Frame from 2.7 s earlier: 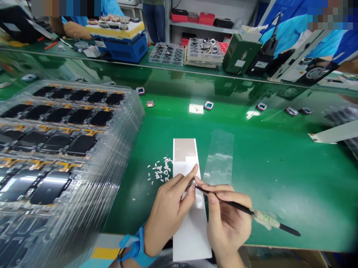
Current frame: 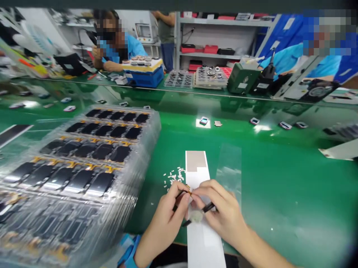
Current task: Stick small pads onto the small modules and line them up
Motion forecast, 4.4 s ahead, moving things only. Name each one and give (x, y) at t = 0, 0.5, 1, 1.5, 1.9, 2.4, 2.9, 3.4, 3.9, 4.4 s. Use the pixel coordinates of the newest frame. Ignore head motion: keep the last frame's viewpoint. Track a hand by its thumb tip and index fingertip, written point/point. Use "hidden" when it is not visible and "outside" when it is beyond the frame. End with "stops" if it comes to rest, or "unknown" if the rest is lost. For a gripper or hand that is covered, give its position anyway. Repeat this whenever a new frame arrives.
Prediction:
black tweezers with tape wrap: (202, 211) (198, 212) (190, 171) (197, 174) (197, 178) (203, 179) (205, 183) (205, 185) (224, 157) (218, 160)
small black screen module with flex cable: (182, 195) (183, 195) (194, 209) (197, 214) (192, 207) (182, 192) (181, 192) (180, 192) (192, 193) (201, 188)
left hand: (189, 193)/(190, 199) (189, 194)/(190, 198) (199, 210)/(201, 213) (199, 213)/(201, 216) (195, 208)/(195, 210) (182, 190)/(180, 194) (180, 189)/(181, 192) (183, 190)/(182, 191) (193, 194)/(195, 193) (199, 189)/(202, 185)
right hand: (197, 197)/(192, 196) (199, 193)/(191, 192) (183, 174)/(189, 182) (185, 175)/(182, 176) (184, 178)/(184, 177) (185, 186)/(188, 194) (186, 188)/(187, 193) (187, 187)/(190, 194) (214, 157)/(209, 167) (205, 161)/(208, 162)

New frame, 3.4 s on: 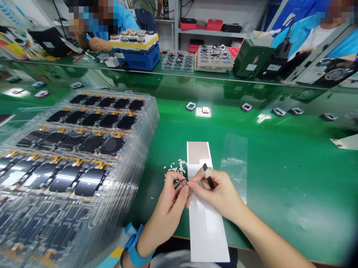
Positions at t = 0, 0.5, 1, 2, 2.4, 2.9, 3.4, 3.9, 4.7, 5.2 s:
black tweezers with tape wrap: (210, 180) (232, 149) (224, 152) (256, 186) (254, 191) (253, 191) (251, 189) (258, 189) (259, 199) (258, 198)
small black screen module with flex cable: (182, 187) (195, 188) (204, 181) (200, 181) (202, 183) (201, 183) (201, 183) (209, 187) (214, 195) (214, 196)
small grey square pad: hidden hidden hidden (208, 179) (205, 186) (204, 186) (204, 186) hidden hidden hidden
left hand: (186, 185)/(184, 185) (196, 188)/(198, 187) (203, 182)/(205, 177) (198, 172)/(200, 174) (199, 176)/(204, 182) (199, 176)/(204, 182) (202, 178)/(202, 183) (211, 187)/(211, 190) (219, 196)/(217, 200) (218, 196)/(217, 199)
right hand: (190, 182)/(194, 190) (221, 149)/(214, 160) (210, 153)/(212, 154) (238, 181)/(241, 181) (231, 183)/(235, 185) (229, 185)/(233, 186) (229, 183)/(233, 184) (239, 186)/(244, 185) (237, 195)/(241, 195) (237, 196)/(240, 195)

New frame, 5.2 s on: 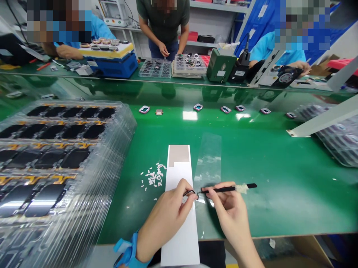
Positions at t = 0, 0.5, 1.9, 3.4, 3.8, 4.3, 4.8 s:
black tweezers with tape wrap: (227, 189) (235, 189) (229, 199) (226, 199) (225, 199) (224, 201) (234, 191)
small black screen module with flex cable: (190, 194) (191, 194) (180, 185) (181, 183) (181, 183) (180, 186) (178, 185)
tiny black pad: (198, 196) (202, 189) (183, 186) hidden hidden hidden hidden
left hand: (193, 193)/(192, 197) (194, 197)/(196, 200) (181, 187)/(189, 171) (180, 186)/(188, 167) (180, 188)/(188, 167) (179, 188)/(188, 166) (175, 184)/(179, 165)
right hand: (210, 190)/(214, 189) (218, 188)/(223, 188) (202, 190)/(208, 192) (200, 190)/(205, 191) (199, 190)/(203, 192) (198, 193)/(202, 194) (205, 183)/(198, 181)

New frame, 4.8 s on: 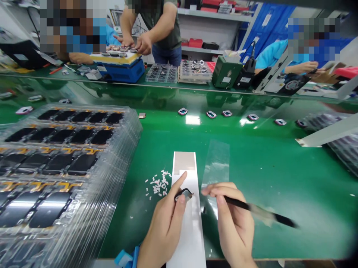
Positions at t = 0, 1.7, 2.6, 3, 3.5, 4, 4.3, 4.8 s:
black tweezers with tape wrap: (247, 207) (231, 175) (190, 218) (186, 216) (189, 180) (196, 181) (194, 184) (196, 188)
small black screen module with flex cable: hidden hidden (166, 199) (165, 200) (178, 209) (166, 201) stops
right hand: (215, 196)/(208, 194) (205, 186)/(206, 190) (181, 195)/(173, 194) (183, 195)/(175, 191) (177, 182)/(178, 187) (172, 190)/(176, 195) (172, 195)/(175, 200) (171, 195)/(177, 202)

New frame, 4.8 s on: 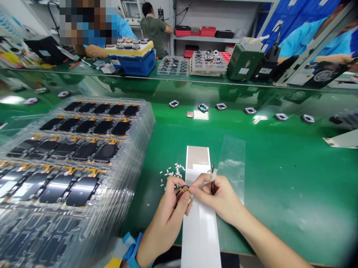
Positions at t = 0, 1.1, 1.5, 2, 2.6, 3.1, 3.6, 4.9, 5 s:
black tweezers with tape wrap: (213, 183) (216, 157) (220, 159) (211, 153) (212, 151) (251, 185) (244, 185) (237, 185) (237, 185)
small black screen module with flex cable: (184, 193) (205, 193) (205, 190) (204, 189) (204, 189) (194, 193) (192, 189) stops
small grey square pad: hidden hidden hidden hidden hidden (205, 187) (201, 186) (196, 194) (196, 193)
left hand: (185, 190)/(185, 191) (204, 195)/(208, 186) (203, 191)/(208, 184) (203, 191)/(208, 184) (204, 191)/(209, 188) (196, 182)/(195, 186) (196, 184)/(193, 184) (192, 184)/(195, 189) (192, 183)/(195, 189)
right hand: (188, 188)/(193, 195) (202, 159)/(202, 161) (206, 162)/(206, 163) (201, 157)/(201, 159) (203, 156)/(205, 156) (231, 184)/(235, 183) (227, 182)/(231, 181) (219, 185)/(223, 184) (219, 186)/(223, 184)

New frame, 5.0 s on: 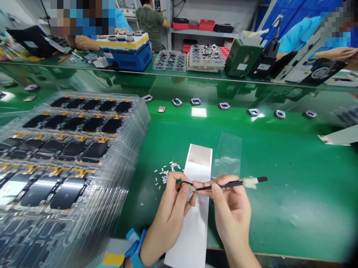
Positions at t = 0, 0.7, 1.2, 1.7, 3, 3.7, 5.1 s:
black tweezers with tape wrap: (232, 184) (231, 187) (258, 199) (252, 196) (275, 208) (273, 225) (259, 218)
small black screen module with flex cable: (187, 189) (185, 190) (205, 200) (209, 203) (204, 201) (200, 195) (198, 191)
tiny black pad: hidden hidden (217, 200) (217, 200) (226, 202) (213, 200) hidden
left hand: (186, 183)/(189, 188) (191, 184)/(183, 186) (205, 201)/(208, 200) (212, 206)/(214, 207) (209, 203)/(217, 202) (203, 197)/(212, 176) (199, 193)/(208, 172)
right hand: (213, 185)/(218, 183) (213, 187)/(216, 186) (241, 196)/(244, 194) (233, 196)/(235, 196) (253, 202)/(257, 203) (234, 209)/(244, 214) (223, 202)/(232, 206)

